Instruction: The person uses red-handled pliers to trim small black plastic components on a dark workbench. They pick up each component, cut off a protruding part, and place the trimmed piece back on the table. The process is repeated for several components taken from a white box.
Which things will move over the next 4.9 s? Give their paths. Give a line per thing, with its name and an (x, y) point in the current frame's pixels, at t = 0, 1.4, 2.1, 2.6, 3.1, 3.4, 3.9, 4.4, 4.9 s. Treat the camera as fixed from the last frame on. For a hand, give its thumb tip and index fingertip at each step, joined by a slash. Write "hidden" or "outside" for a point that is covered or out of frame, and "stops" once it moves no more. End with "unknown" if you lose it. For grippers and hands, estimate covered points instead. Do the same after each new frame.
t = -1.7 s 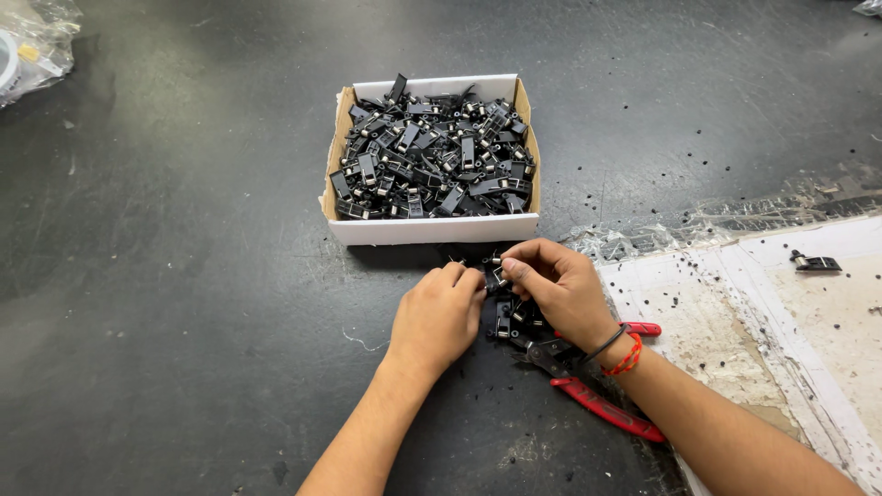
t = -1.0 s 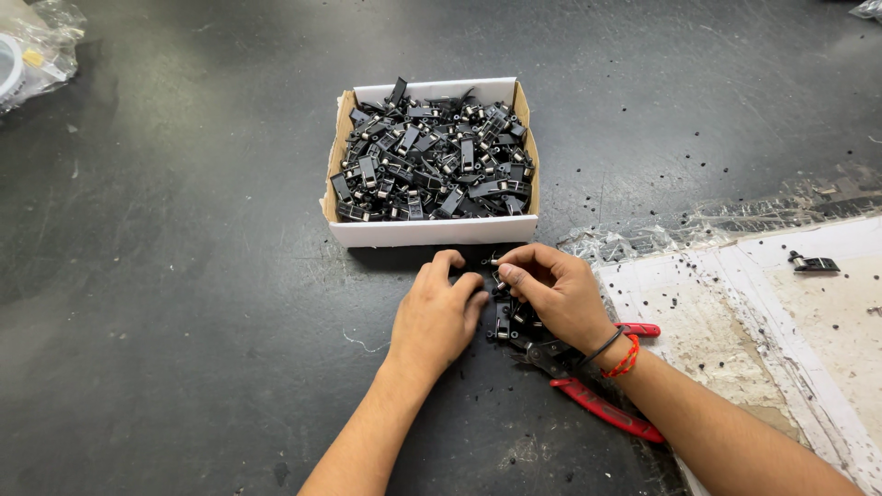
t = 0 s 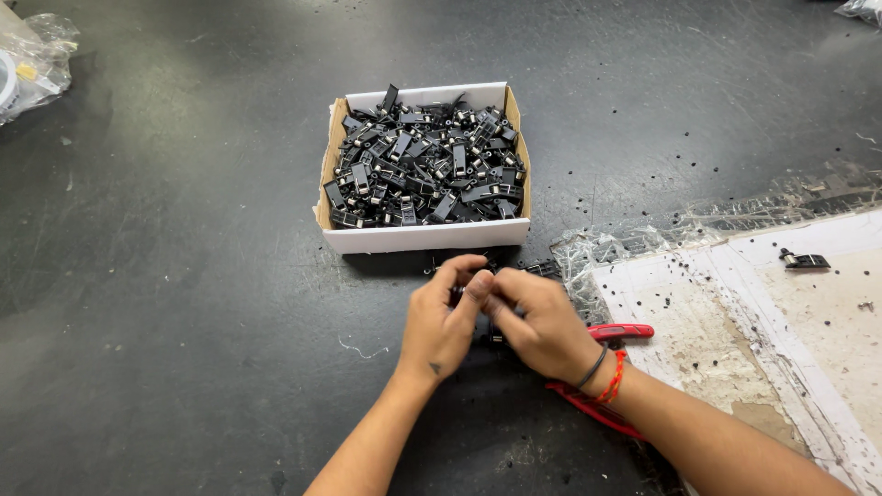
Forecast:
red-handled cutting pliers: (579, 378) (582, 377) (571, 288) (526, 290) (520, 304) stops
small black plastic component: (464, 288) (436, 289) (431, 287) (431, 285) (437, 288) stops
left hand: (485, 276)/(481, 266) (468, 268)/(469, 259) (460, 262)/(467, 258) (460, 262)/(467, 258) (469, 267)/(476, 262) (465, 266)/(472, 261) (468, 269)/(477, 264) stops
right hand: (486, 296)/(489, 297) (570, 385)/(583, 356) (562, 280)/(513, 254) (513, 313)/(503, 255) (516, 316)/(495, 266) (498, 319)/(491, 254) unknown

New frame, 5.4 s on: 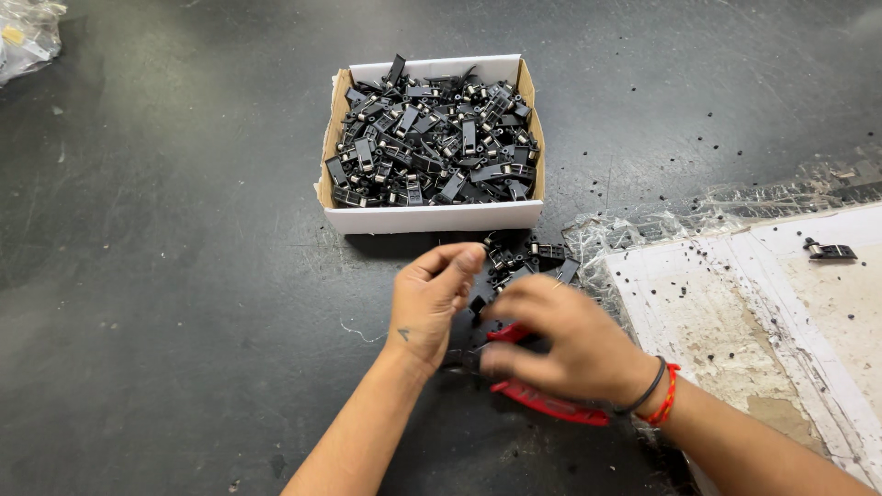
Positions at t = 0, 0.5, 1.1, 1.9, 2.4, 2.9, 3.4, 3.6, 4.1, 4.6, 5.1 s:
small black plastic component: (457, 289) (469, 303) (497, 269) (517, 275) (520, 276) (506, 252) hidden hidden hidden hidden hidden
small black plastic component: hidden hidden hidden hidden hidden hidden (516, 275) (514, 279) (497, 272) (487, 286) (481, 286)
left hand: (474, 252)/(481, 251) (461, 256)/(470, 233) (485, 260)/(485, 247) (510, 283)/(507, 258) (512, 287)/(512, 260) (501, 255)/(501, 235) (513, 281)/(498, 245) (508, 285)/(500, 263) (492, 261)/(496, 246) (508, 270)/(501, 274) (416, 226)/(430, 227)
right hand: (493, 368)/(492, 319) (524, 291)/(522, 278) (533, 280)/(524, 265) (547, 284)/(540, 278) (548, 282)/(539, 280) (551, 262)/(538, 250) (556, 248)/(542, 249) (547, 255)/(534, 253) (518, 292)/(508, 256) (511, 308)/(510, 304) (530, 282)/(537, 306)

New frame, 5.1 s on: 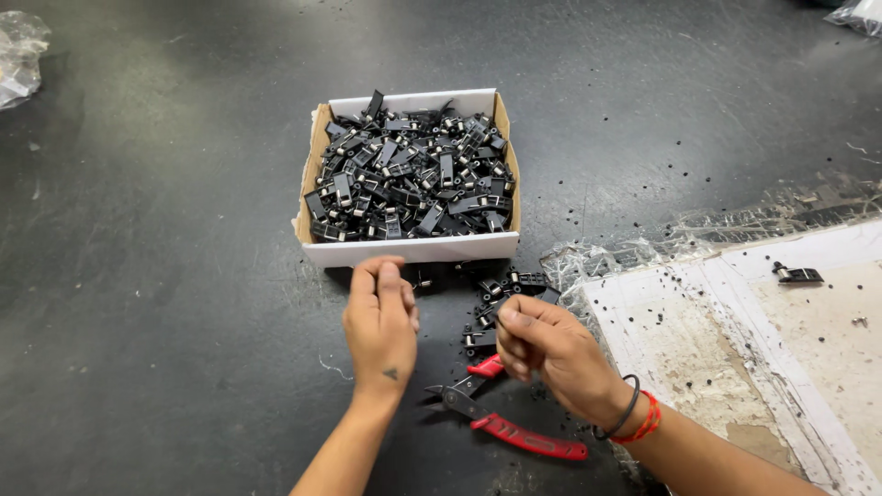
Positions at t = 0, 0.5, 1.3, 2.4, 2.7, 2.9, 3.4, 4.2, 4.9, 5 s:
red-handled cutting pliers: (502, 402) (502, 402) (503, 365) (352, 343) (343, 361) (358, 349) (322, 286) (224, 312) (179, 316) (181, 311)
small black plastic component: (460, 320) (454, 320) (392, 298) (407, 299) (411, 299) (407, 300) (401, 298) (393, 296) (384, 288) (384, 288)
left hand: (394, 261)/(409, 260) (490, 310)/(494, 301) (421, 273)/(428, 264) (439, 289)/(443, 277) (442, 276)/(444, 266) (433, 290)/(437, 275) (431, 277)/(435, 272) (388, 263)/(400, 261) (374, 264)/(385, 261) (372, 264)/(383, 261)
right hand: (509, 314)/(516, 338) (506, 303)/(494, 324) (516, 390)/(516, 359) (322, 370)/(299, 335) (318, 382)/(296, 351) (333, 357)/(306, 339) (293, 274)/(295, 262) (234, 333)/(219, 291) (191, 328)/(158, 281) (194, 324)/(162, 275)

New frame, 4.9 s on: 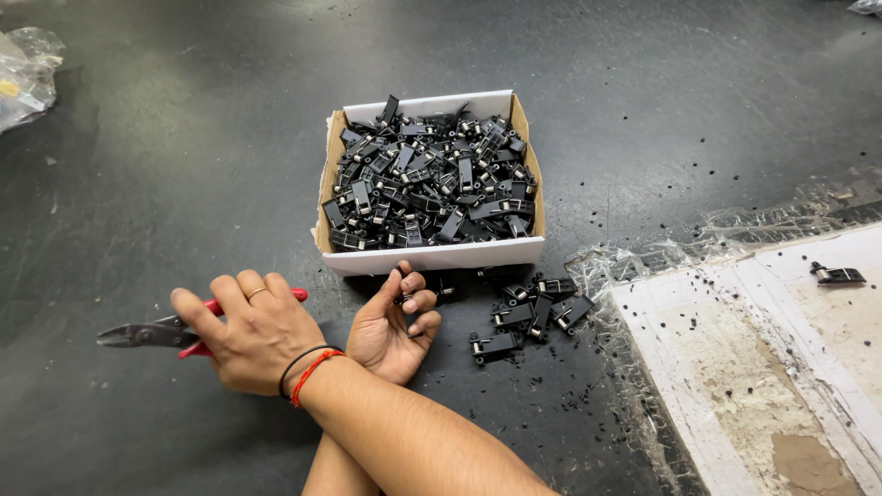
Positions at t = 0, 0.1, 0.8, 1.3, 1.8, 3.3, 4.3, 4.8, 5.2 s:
red-handled cutting pliers: (200, 329) (202, 325) (242, 337) (300, 323) (535, 287) (540, 336) (535, 325) (553, 384) (553, 384)
small black plastic component: (405, 296) (405, 296) hidden hidden (433, 304) (444, 320) (480, 326) (500, 329) (495, 312)
left hand: (394, 272)/(405, 269) (392, 272)/(403, 269) (451, 281)/(459, 277) (478, 296)/(474, 291) (469, 286)/(471, 280) (481, 307)/(487, 299) (510, 298)/(516, 282) (474, 292)/(487, 265) (500, 298)/(488, 294)
right hand: (211, 341)/(178, 295) (214, 337)/(183, 288) (244, 357)/(238, 291) (301, 365)/(287, 300) (516, 318)/(509, 256) (535, 346)/(516, 297) (541, 288)/(541, 281) (518, 345)/(510, 334) (528, 323)/(518, 317)

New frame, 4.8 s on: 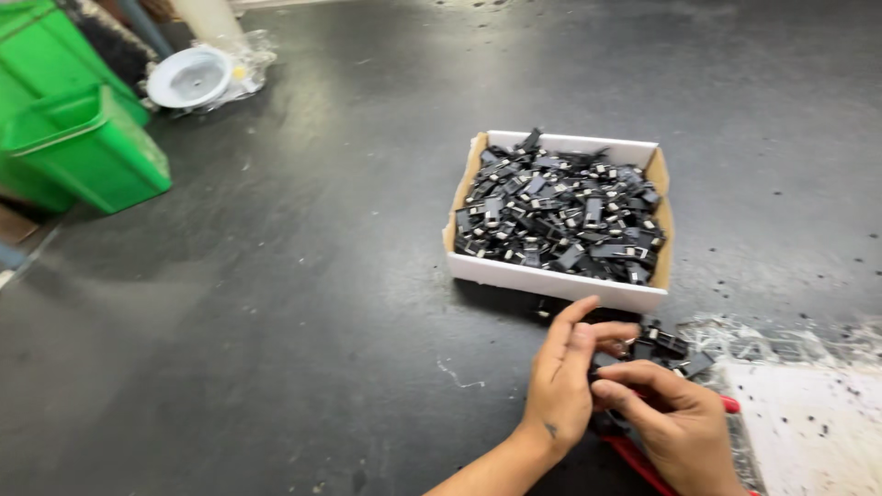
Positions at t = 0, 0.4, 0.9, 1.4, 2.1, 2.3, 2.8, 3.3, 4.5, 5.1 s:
small black plastic component: (599, 366) (596, 349) (615, 356) (620, 359) (572, 234) hidden hidden hidden hidden hidden
small black plastic component: hidden hidden hidden hidden (584, 378) (584, 378) (580, 389) (586, 346) (601, 362) (585, 366)
left hand: (583, 323)/(598, 302) (604, 337)/(591, 330) (610, 350)/(602, 332) (609, 357)/(605, 343) (568, 301)/(556, 267) (581, 356)/(556, 344) (582, 401)/(566, 374) (596, 350)/(582, 344) (603, 339)/(606, 346) (511, 288)/(527, 293)
right hand: (608, 390)/(602, 376) (627, 371)/(617, 362) (637, 367)/(627, 356) (642, 371)/(637, 357) (659, 346)/(645, 339) (655, 345)/(640, 345) (630, 369)/(622, 364) (623, 375)/(607, 373) (608, 382)/(608, 402) (608, 406)/(606, 416)

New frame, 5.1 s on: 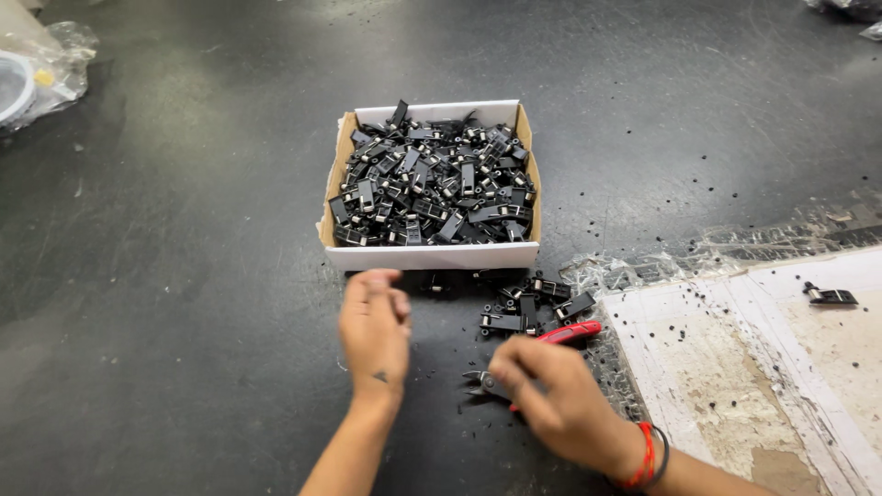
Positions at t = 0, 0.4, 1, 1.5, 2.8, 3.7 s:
red-handled cutting pliers: (540, 379) (540, 379) (558, 352) (564, 359) (581, 378) (561, 402)
small black plastic component: (477, 332) (468, 337) (445, 328) (460, 347) (464, 360) (502, 335)
left hand: (395, 272)/(414, 273) (500, 321)/(505, 305) (483, 310)/(482, 291) (505, 329)/(514, 320) (515, 353)/(526, 363) (506, 322)/(513, 305)
right hand: (505, 364)/(506, 373) (520, 335)/(505, 332) (569, 380)/(522, 319) (538, 371)/(529, 298) (584, 385)/(546, 327) (572, 338)/(566, 323)

